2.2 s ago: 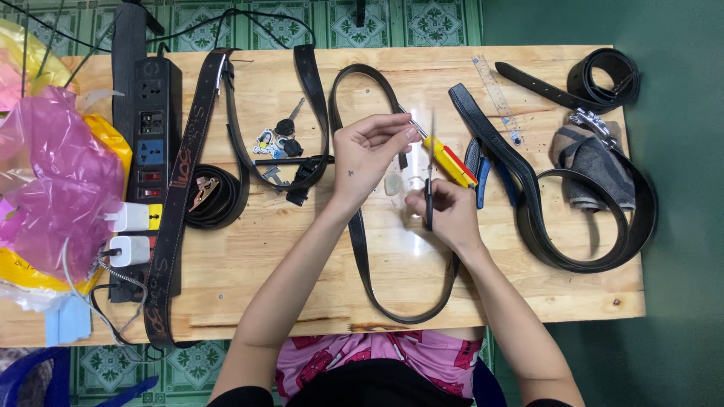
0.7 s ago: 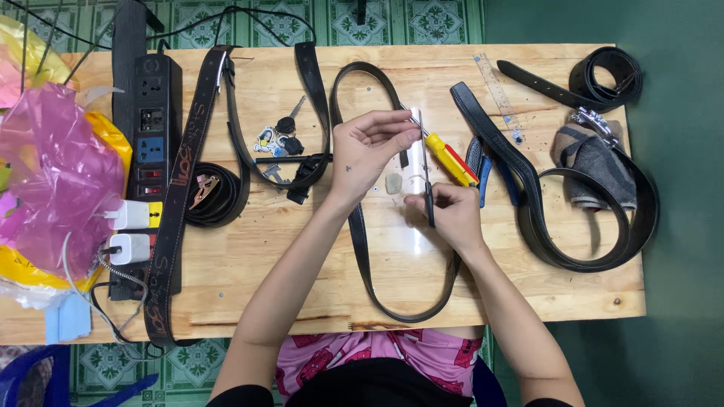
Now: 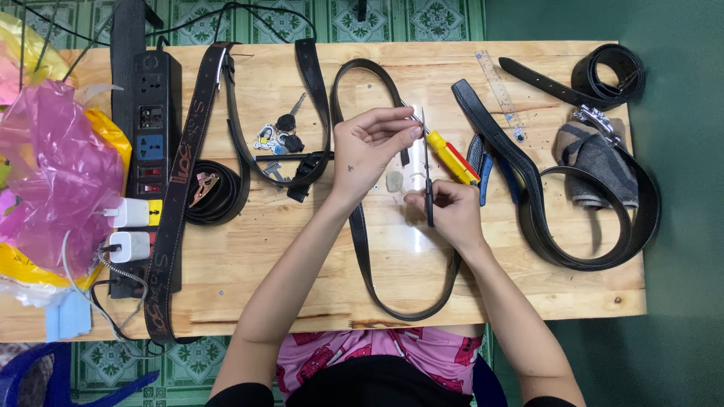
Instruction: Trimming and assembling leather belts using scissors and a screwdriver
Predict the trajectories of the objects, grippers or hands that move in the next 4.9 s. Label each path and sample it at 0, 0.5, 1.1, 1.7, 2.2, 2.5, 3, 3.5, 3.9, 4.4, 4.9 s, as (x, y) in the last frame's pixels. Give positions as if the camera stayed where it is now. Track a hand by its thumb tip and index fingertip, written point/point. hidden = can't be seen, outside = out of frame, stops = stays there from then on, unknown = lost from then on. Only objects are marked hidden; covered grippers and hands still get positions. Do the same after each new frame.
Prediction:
left hand: (420, 130)/(412, 108) (423, 131)/(414, 108) (422, 128)/(412, 107) (422, 133)/(410, 102) (421, 130)/(409, 104) (423, 132)/(410, 105) (422, 132)/(408, 104) (418, 143)/(415, 108) stops
right hand: (404, 196)/(423, 207) (401, 197)/(420, 206) (401, 197)/(419, 208) (400, 197)/(420, 209) (403, 198)/(421, 210) (403, 199)/(421, 211) (405, 198)/(425, 213) (407, 215)/(420, 222) stops

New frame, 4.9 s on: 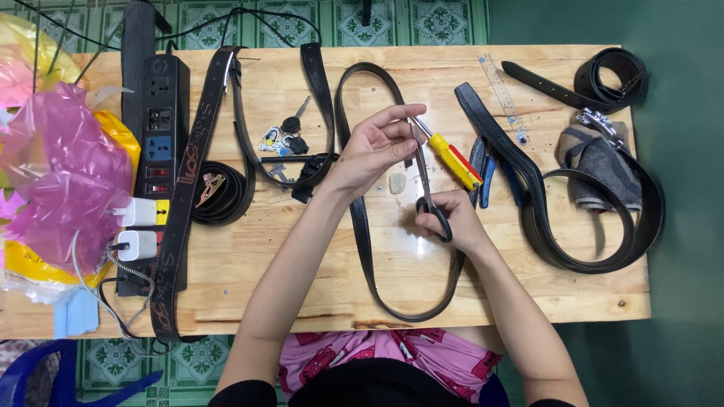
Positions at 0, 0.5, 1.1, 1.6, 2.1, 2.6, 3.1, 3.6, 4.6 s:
black-handled scissors: (425, 189) (426, 189) (424, 186) (424, 185) (439, 185) (481, 185) (515, 243) (518, 246) (404, 202)
left hand: (416, 143)/(421, 110) (416, 144)/(421, 109) (415, 143)/(422, 106) (409, 133)/(415, 103) (401, 124)/(401, 109) (413, 200)/(409, 172) (382, 194)/(385, 174) (380, 206)/(384, 199) (369, 169)/(374, 158)
right hand: (409, 220)/(422, 227) (410, 221)/(421, 226) (408, 218)/(422, 225) (409, 212)/(422, 223) (416, 202)/(429, 221) (482, 194)/(475, 191) (512, 268)/(526, 260) (508, 271)/(519, 267) (416, 237)/(389, 225)

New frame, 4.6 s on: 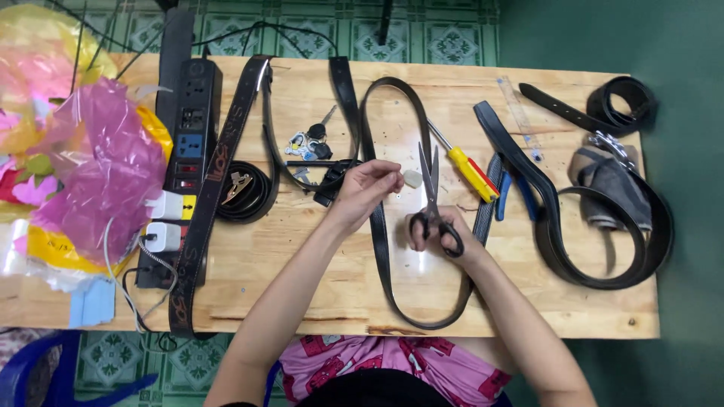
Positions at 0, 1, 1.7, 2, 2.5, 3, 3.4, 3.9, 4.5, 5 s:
black-handled scissors: (432, 208) (409, 235) (418, 263) (435, 243) (447, 220) (444, 222) (436, 225) (443, 217) (427, 239) (424, 235)
left hand: (395, 176)/(400, 166) (375, 180)/(376, 169) (391, 182)/(392, 174) (405, 196)/(400, 175) (413, 197)/(408, 169) (415, 204)/(405, 176) (404, 194)/(393, 161) (404, 201)/(395, 178) (383, 182)/(380, 158) (392, 190)/(388, 161)
right hand: (444, 241)/(414, 230) (418, 266)/(415, 274) (439, 299)/(443, 296) (468, 281)/(444, 288) (468, 252)/(436, 264) (461, 255)/(432, 263) (447, 265)/(435, 269) (449, 256)/(446, 259) (434, 271)/(441, 278) (424, 261)/(431, 269)

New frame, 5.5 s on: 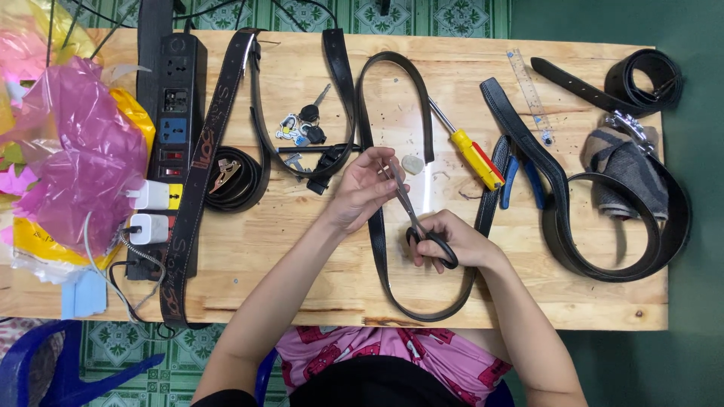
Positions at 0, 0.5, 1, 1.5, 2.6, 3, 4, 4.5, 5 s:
left hand: (396, 186)/(393, 155) (398, 189)/(394, 155) (398, 192)/(401, 153) (403, 194)/(410, 155) (403, 194)/(408, 157) (403, 194)/(408, 157) stops

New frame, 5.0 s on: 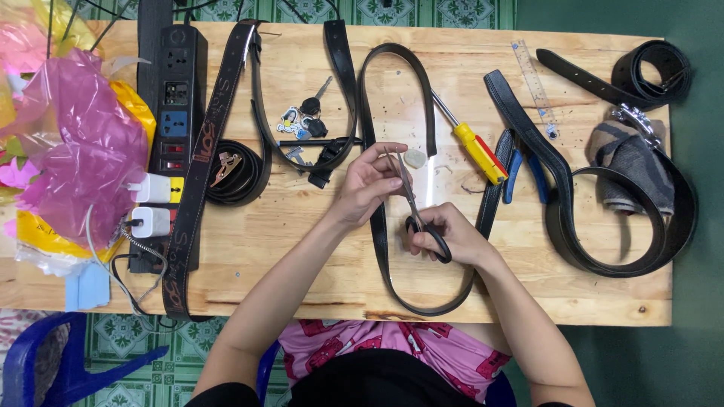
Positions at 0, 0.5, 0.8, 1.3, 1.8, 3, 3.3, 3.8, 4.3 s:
left hand: (402, 181)/(405, 147) (401, 181)/(405, 144) (402, 182)/(408, 145) (404, 183)/(409, 144) (402, 182)/(404, 140) (400, 181)/(397, 129) stops

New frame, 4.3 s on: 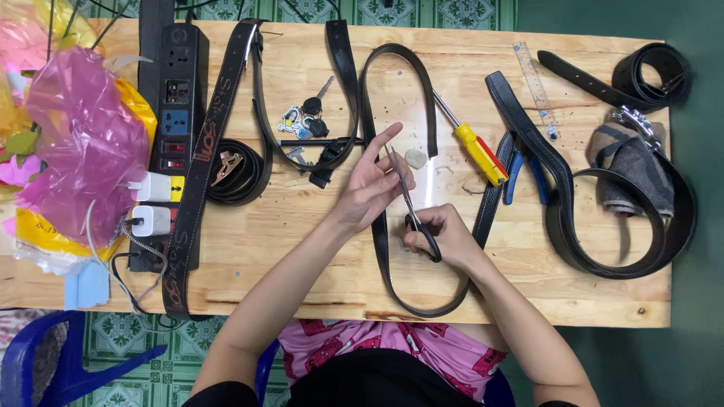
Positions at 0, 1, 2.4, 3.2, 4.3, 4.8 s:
left hand: (398, 175)/(397, 126) (397, 175)/(394, 123) (377, 158)/(380, 117) (386, 165)/(380, 136) (404, 167)/(399, 163) (401, 166)/(396, 163)
right hand: (397, 238)/(407, 241) (398, 239)/(414, 244) (400, 252)/(410, 260) (399, 234)/(409, 239) (393, 228)/(403, 239) (395, 228)/(409, 241)

